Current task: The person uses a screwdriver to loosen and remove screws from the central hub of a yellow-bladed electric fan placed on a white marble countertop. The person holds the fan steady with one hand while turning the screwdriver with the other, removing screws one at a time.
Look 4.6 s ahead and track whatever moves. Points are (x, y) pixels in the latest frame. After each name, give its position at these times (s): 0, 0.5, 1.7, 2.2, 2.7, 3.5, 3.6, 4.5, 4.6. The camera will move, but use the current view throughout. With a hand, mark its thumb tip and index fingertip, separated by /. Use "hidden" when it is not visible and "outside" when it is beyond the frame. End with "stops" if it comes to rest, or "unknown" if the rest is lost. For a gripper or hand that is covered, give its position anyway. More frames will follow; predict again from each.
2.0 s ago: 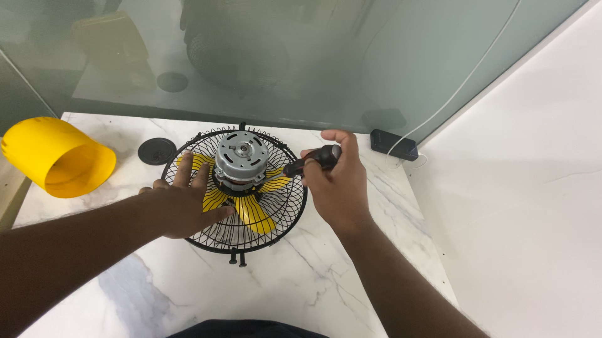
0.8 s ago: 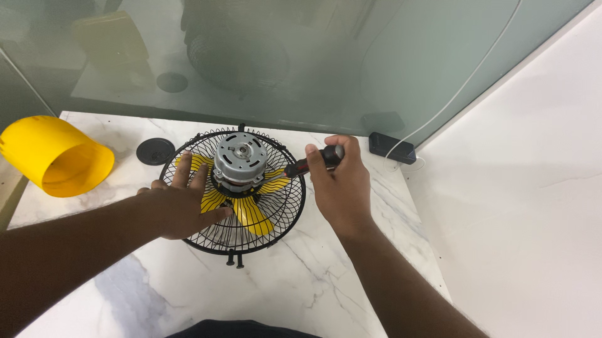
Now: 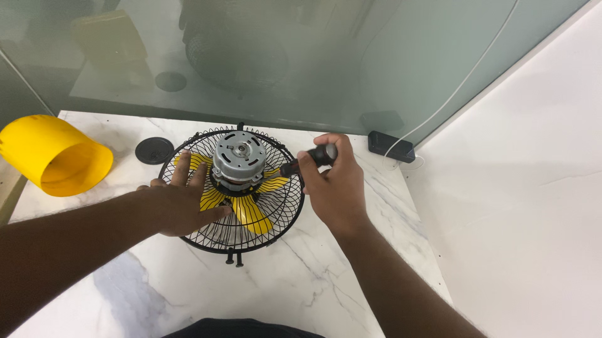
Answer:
black and red screwdriver: (299, 164) (299, 164) (301, 167) (300, 167) (299, 166) (303, 164) (304, 165) (311, 173) (311, 172)
right hand: (302, 157)/(318, 147) (313, 156)/(318, 137) (305, 153)/(320, 148) (306, 166)/(316, 144) (304, 157)/(320, 148) (315, 157)/(328, 143) (314, 153)/(330, 147) (323, 168)/(335, 165) (321, 167)/(334, 163)

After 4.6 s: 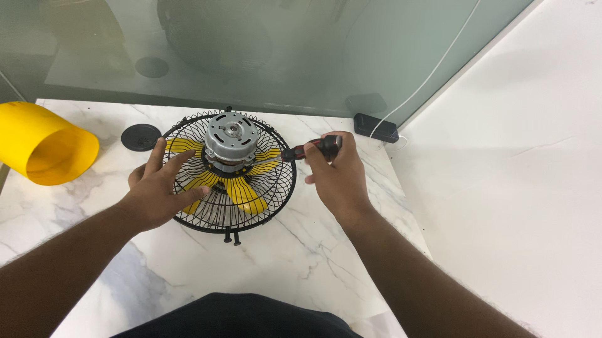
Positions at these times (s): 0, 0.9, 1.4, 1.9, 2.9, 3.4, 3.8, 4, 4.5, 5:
black and red screwdriver: (300, 152) (294, 156) (294, 157) (314, 133) (245, 130) (247, 133) (247, 136) (246, 138) (248, 124) (252, 126)
left hand: (208, 193)/(190, 153) (206, 193)/(190, 153) (207, 206)/(190, 156) (207, 198)/(189, 156) (209, 169)/(200, 156) (207, 164)/(200, 155) stops
right hand: (309, 145)/(322, 142) (296, 147)/(314, 134) (295, 147)/(313, 133) (321, 118)/(343, 103) (236, 136)/(249, 109) (242, 137)/(253, 115) (240, 141)/(252, 117) (235, 143)/(245, 116) (244, 120)/(260, 93) (253, 117)/(268, 93)

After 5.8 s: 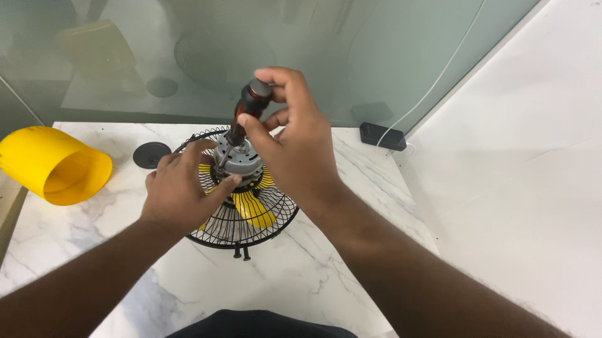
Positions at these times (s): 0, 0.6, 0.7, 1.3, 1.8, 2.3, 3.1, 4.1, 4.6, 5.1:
black and red screwdriver: (243, 120) (198, 95) (185, 95) (171, 103) (173, 101) (173, 99) (205, 127) (324, 147) (308, 160) (299, 159)
left hand: (235, 183)/(212, 149) (219, 103)/(191, 83) (208, 97)/(182, 81) (187, 86)/(166, 81) (175, 77)/(153, 75) (168, 70)/(168, 74) (196, 80)/(188, 83) (254, 185)/(248, 138) (247, 180)/(247, 136) (243, 181)/(249, 139)
right hand: (245, 120)/(260, 74) (240, 134)/(240, 83) (254, 168)/(249, 124) (273, 206)/(260, 152) (276, 211)/(261, 153) (274, 212)/(262, 153) (258, 200)/(258, 149) (339, 144)/(343, 139) (325, 154)/(330, 146) (296, 146)/(306, 150)

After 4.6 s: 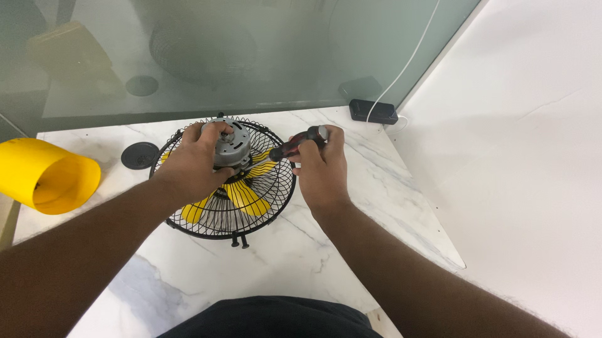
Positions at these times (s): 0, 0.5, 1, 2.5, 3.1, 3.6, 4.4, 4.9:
black and red screwdriver: (290, 149) (279, 149) (281, 148) (271, 148) (265, 155) (262, 158) (291, 131) (287, 153)
left hand: (231, 175)/(226, 130) (226, 176)/(228, 133) (230, 180)/(227, 137) (245, 175)/(227, 122) stops
right hand: (306, 141)/(312, 132) (274, 135)/(286, 139) (276, 144)/(288, 131) (252, 153)/(270, 136) (246, 164)/(266, 147) (242, 163)/(259, 145) (291, 111)/(310, 109) (289, 136)/(306, 133)

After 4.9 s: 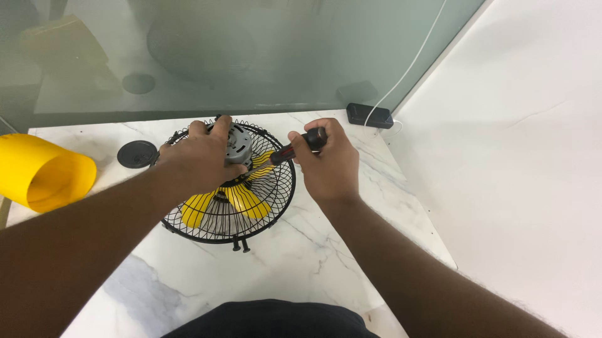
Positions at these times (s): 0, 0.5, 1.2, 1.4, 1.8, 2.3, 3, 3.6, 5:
black and red screwdriver: (290, 151) (290, 155) (292, 153) (290, 152) (287, 153) (291, 149) (300, 146) (296, 155) (301, 145)
left hand: (246, 172)/(226, 120) (230, 177)/(227, 116) (236, 181)/(216, 116) (235, 181)/(217, 119) stops
right hand: (292, 134)/(308, 131) (290, 142)/(306, 138) (293, 144)/(309, 141) (291, 144)/(305, 135) (287, 144)/(301, 142) (292, 136)/(312, 134) (310, 129)/(319, 129) (304, 138)/(314, 135) (302, 141)/(321, 125)

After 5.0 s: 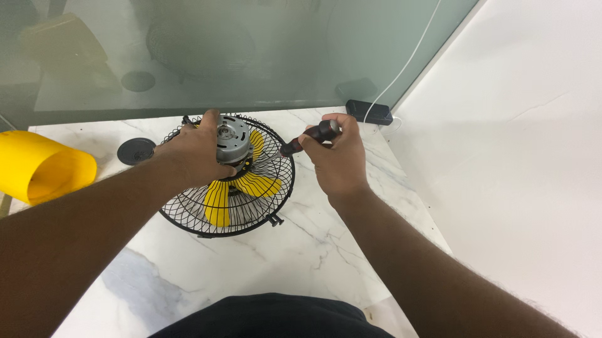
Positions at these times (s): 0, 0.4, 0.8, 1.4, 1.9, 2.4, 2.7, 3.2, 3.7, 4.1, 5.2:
left hand: (233, 177)/(214, 117) (233, 177)/(213, 113) (234, 176)/(215, 115) (234, 178)/(213, 114) (225, 184)/(194, 131) (217, 197)/(190, 137) (214, 205)/(194, 151) (212, 206)/(196, 161) (213, 207)/(194, 160) (214, 206)/(193, 158) (216, 199)/(197, 155)
right hand: (303, 137)/(322, 122) (312, 129)/(319, 133) (312, 130)/(327, 129) (311, 127)/(322, 129) (312, 132)/(322, 125) (301, 141)/(318, 132) (308, 134)/(317, 135) (309, 140)/(323, 128) (311, 130)/(323, 138) (312, 129)/(311, 141) (303, 127)/(311, 143)

